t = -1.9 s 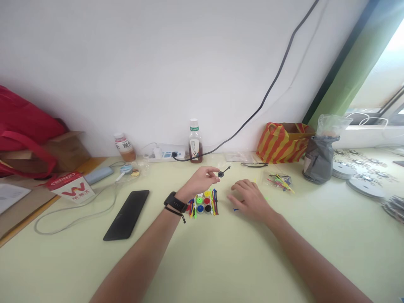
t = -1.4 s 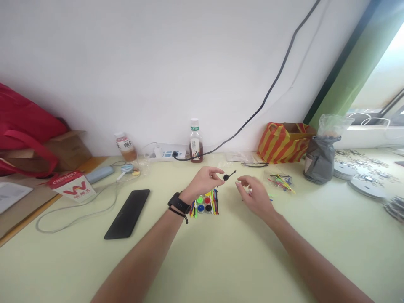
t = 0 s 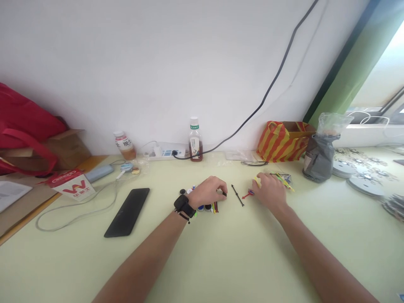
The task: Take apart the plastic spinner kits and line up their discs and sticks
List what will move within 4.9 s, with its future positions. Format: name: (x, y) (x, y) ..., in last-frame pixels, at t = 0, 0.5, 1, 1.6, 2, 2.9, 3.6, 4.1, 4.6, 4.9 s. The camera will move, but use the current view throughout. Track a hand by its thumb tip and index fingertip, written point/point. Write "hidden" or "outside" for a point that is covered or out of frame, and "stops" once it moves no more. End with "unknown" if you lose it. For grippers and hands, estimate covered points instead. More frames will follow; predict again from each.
yellow plastic disc: (258, 181) (257, 173) (235, 181) (230, 189) stops
yellow plastic stick: (255, 179) (253, 168) (236, 179) (236, 183) (238, 193) stops
red plastic disc: (251, 192) (251, 192) hidden hidden hidden (249, 177) (235, 181) (233, 185) (228, 205) (226, 203)
red plastic stick: (247, 195) (247, 195) (247, 195) (247, 195) (247, 195) (247, 179) (236, 183) (234, 196) (240, 212) (240, 212)
left hand: (226, 198)/(227, 197) (228, 188)/(230, 182) (236, 190)/(238, 190) (234, 196)/(232, 197) (231, 197)/(232, 196) (222, 193)/(227, 189) (236, 187)/(241, 186) (233, 197)/(238, 198) (226, 208)/(230, 209) (227, 207)/(231, 199)
right hand: (256, 181)/(256, 181) (254, 175)/(253, 176) (236, 188)/(235, 186) (239, 191)/(236, 187) (248, 187)/(244, 185) (250, 183)/(251, 183) (238, 182)/(235, 180) (238, 195)/(234, 190) (240, 189)/(240, 186) (243, 199)/(249, 200)

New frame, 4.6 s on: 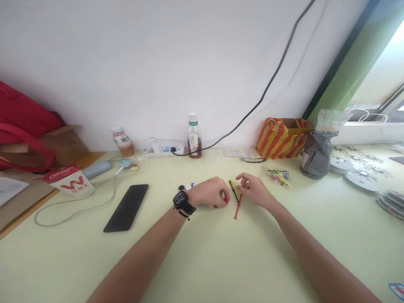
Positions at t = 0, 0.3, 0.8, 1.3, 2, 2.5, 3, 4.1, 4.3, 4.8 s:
red plastic disc: (226, 201) (224, 199) (223, 196) stops
red plastic stick: (238, 207) (238, 207) (237, 211) (249, 205) (244, 197) stops
blue plastic disc: hidden hidden hidden hidden (260, 195) (248, 189) (234, 183) hidden hidden (224, 192)
blue plastic stick: hidden hidden hidden hidden (261, 195) (261, 193) (235, 186) hidden hidden (241, 182)
left hand: (224, 204)/(228, 205) (225, 203)/(229, 195) (225, 199)/(224, 189) (224, 196)/(224, 189) (226, 190)/(228, 184) (229, 188)/(228, 182) (238, 190)/(238, 189) (230, 196)/(231, 193) (230, 196)/(231, 194) (233, 198)/(234, 193)
right hand: (238, 186)/(238, 183) (241, 195)/(246, 196) (239, 208)/(246, 209) (252, 207)/(256, 211) (258, 181)/(257, 184) (260, 193)/(261, 194) (238, 188)/(235, 186) (235, 192)/(238, 194) (235, 193)/(239, 197) (243, 187)/(244, 191)

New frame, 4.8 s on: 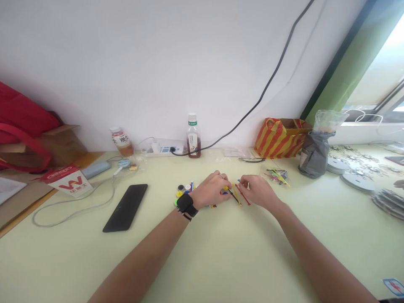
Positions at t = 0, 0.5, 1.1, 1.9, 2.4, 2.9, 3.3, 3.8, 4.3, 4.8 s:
green plastic stick: (262, 190) (260, 187) (248, 191) stops
white plastic disc: hidden hidden hidden hidden (262, 185) (235, 193) (226, 205) (227, 214) (230, 215) (228, 203)
white plastic stick: hidden hidden hidden hidden (256, 187) (236, 194) (225, 201) (240, 185) (245, 184) hidden
left hand: (232, 197)/(233, 193) (236, 202)/(237, 196) (221, 205)/(226, 196) (229, 217)/(227, 219) (224, 214)/(225, 211) (222, 206)/(224, 196) (225, 208)/(225, 205) (230, 219)/(224, 223) (231, 219)/(230, 217) (230, 220)/(232, 205)
right hand: (242, 186)/(243, 190) (259, 182)/(260, 184) (252, 196)/(251, 195) (241, 184)/(242, 182) (264, 185)/(260, 183) (239, 195)/(234, 198) (226, 202)/(223, 201) (239, 190)/(236, 192) (244, 188)/(239, 180) (247, 191)/(240, 189)

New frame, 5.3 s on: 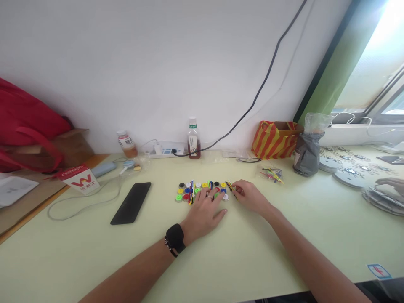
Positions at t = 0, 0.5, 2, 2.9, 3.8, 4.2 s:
clear plastic kit bag: (271, 175) (271, 175) (269, 174) (259, 176) (275, 148) (265, 150)
left hand: (225, 211)/(225, 195) (225, 212)/(226, 196) (239, 256)/(246, 231) (241, 194)/(241, 195) (229, 196)/(227, 195) (217, 172)/(215, 174)
right hand: (236, 192)/(231, 190) (230, 191)/(224, 190) (250, 184)/(253, 186) (260, 166)/(265, 168) (284, 143)/(284, 142) unknown

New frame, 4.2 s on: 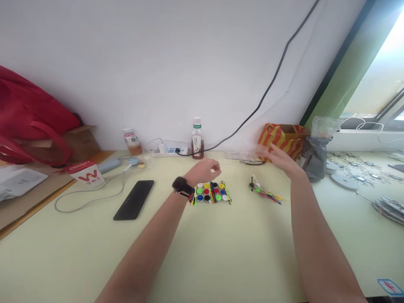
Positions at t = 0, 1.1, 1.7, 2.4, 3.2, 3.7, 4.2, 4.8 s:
clear plastic kit bag: (270, 152) (245, 156) (245, 156) (245, 156) hidden hidden hidden hidden
black plastic disc: (251, 185) (251, 185) (251, 185) (251, 185) (251, 185) (250, 174) (232, 162) (231, 163)
black plastic stick: (252, 182) hidden hidden hidden hidden (251, 178) (234, 162) (232, 164)
left hand: (220, 173)/(218, 174) (188, 186)/(185, 184) (190, 186)/(185, 184) (191, 182)/(187, 180) (234, 202)/(233, 202) (231, 188)/(231, 186) (240, 168)/(238, 164) (234, 167)/(231, 165)

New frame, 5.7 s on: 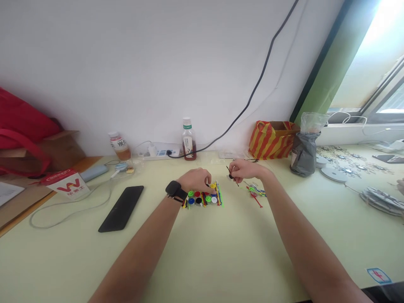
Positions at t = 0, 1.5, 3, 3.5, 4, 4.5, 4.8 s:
black plastic disc: (231, 176) (233, 176) (226, 186) stops
black plastic stick: (232, 177) (235, 177) (243, 187) stops
white spinner with stick: hidden hidden (256, 177) (230, 176) (230, 168) (227, 163) (227, 164)
left hand: (216, 194)/(209, 186) (229, 198)/(227, 199) (225, 195)/(227, 186) (227, 202)/(229, 187) (232, 173)/(232, 166) (229, 167)/(227, 163) (233, 172)/(232, 173)
right hand: (233, 179)/(233, 176) (236, 179)/(236, 176) (259, 178)/(255, 175) (233, 178)/(228, 176) (230, 169)/(228, 165) (226, 166)/(227, 165) (229, 170)/(230, 169)

